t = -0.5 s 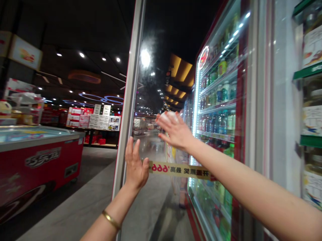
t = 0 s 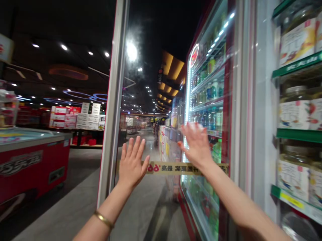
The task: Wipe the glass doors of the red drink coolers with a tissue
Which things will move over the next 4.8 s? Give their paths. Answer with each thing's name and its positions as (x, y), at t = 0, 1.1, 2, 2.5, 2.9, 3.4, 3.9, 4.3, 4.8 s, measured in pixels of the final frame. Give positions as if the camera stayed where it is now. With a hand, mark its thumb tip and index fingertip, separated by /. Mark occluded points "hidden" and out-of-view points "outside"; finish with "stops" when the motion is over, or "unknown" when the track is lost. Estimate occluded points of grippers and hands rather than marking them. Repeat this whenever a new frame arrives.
white tissue: (192, 133) (209, 177) (219, 196) (225, 206) (222, 185) (206, 163) (152, 144) (160, 139) (190, 167)
left hand: (147, 155)/(143, 140) (150, 162)/(144, 143) (150, 162)/(144, 144) (150, 163)/(144, 144) (148, 161)/(144, 144) (132, 208)/(133, 193) (127, 234)/(122, 219) (127, 237)/(122, 218) (129, 219)/(128, 203)
right hand: (181, 145)/(183, 128) (192, 187)/(201, 172) unknown

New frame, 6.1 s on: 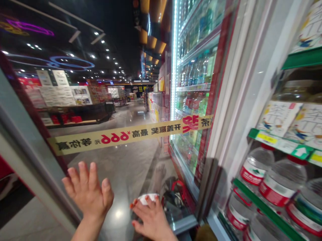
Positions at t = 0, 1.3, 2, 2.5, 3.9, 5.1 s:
white tissue: (147, 201) (198, 174) (145, 163) (123, 152) (84, 105) outside
left hand: (107, 178)/(93, 167) (110, 177)/(94, 168) (109, 175)/(93, 167) (108, 178)/(93, 170) (131, 119)/(121, 91) (107, 38)/outside
right hand: (137, 214)/(134, 201) (176, 179)/(190, 171) (144, 177)/(135, 165) (122, 169)/(105, 156) (183, 137)/(183, 122) (178, 142)/(180, 128)

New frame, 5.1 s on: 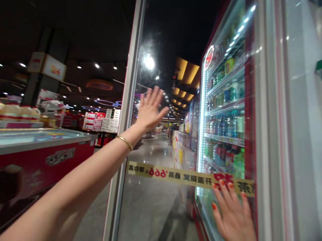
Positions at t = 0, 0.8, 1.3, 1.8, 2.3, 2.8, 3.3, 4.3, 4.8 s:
white tissue: (151, 102) (153, 120) (167, 117) (191, 118) (194, 96) (215, 92) (238, 111) (224, 169) (169, 168)
left hand: (170, 118)/(166, 98) (155, 125)/(158, 114) (175, 134)/(172, 111) (200, 146)/(207, 125) (204, 114)/(207, 101) (234, 118)/(237, 105) (251, 138)/(253, 121) (221, 178)/(239, 169) (172, 187)/(187, 171)
right hand: (212, 205)/(215, 189) (208, 204)/(214, 188) (209, 204)/(214, 188) (209, 203)/(214, 188) (208, 201)/(220, 186) (216, 205)/(222, 189) (176, 234)/(171, 217) (235, 169)/(254, 155) (232, 176)/(243, 158)

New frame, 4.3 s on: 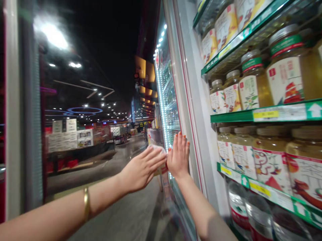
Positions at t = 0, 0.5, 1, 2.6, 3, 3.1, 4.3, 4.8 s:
white tissue: (158, 153) (110, 168) (67, 230) outside (119, 214) (93, 229) (132, 168) (155, 147)
left hand: (156, 160)/(167, 149) (116, 182)/(125, 164) (91, 234)/(87, 211) outside (122, 226)/(125, 206) (105, 234)/(110, 213) (92, 200)/(92, 179) (102, 197)/(91, 183)
right hand: (170, 150)/(176, 136) (167, 155)/(170, 140) (132, 153)/(126, 138) (132, 153)/(127, 137) (131, 153)/(126, 138) (131, 153)/(125, 138) (127, 181)/(129, 158) (141, 159)/(153, 139)

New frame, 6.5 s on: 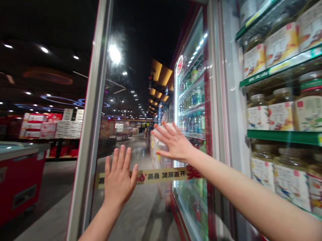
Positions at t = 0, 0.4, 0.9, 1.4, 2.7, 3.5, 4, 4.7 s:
white tissue: (165, 132) (166, 161) (176, 192) (190, 228) outside (156, 217) (158, 191) (195, 127)
left hand: (134, 165)/(129, 149) (135, 165)/(129, 149) (136, 166)/(129, 149) (136, 167)/(130, 150) outside/(129, 228) unknown
right hand: (156, 150)/(152, 130) (158, 185)/(152, 161) (166, 208)/(166, 187) (180, 237)/(182, 217) outside (145, 239)/(147, 212) (152, 207)/(145, 188) (177, 138)/(182, 123)

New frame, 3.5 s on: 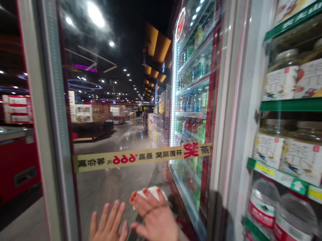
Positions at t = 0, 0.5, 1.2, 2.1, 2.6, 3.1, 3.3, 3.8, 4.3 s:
white tissue: (150, 197) (150, 173) (197, 99) (182, 104) (147, 67) (144, 64) (99, 135) (92, 128) (114, 131)
right hand: (139, 217)/(140, 193) (144, 189)/(135, 171) (173, 113)/(180, 96) (164, 126)/(165, 104) (127, 94)/(131, 67) (109, 89)/(114, 64) (87, 168)/(67, 144) (62, 172)/(53, 133) (96, 161)/(88, 132)

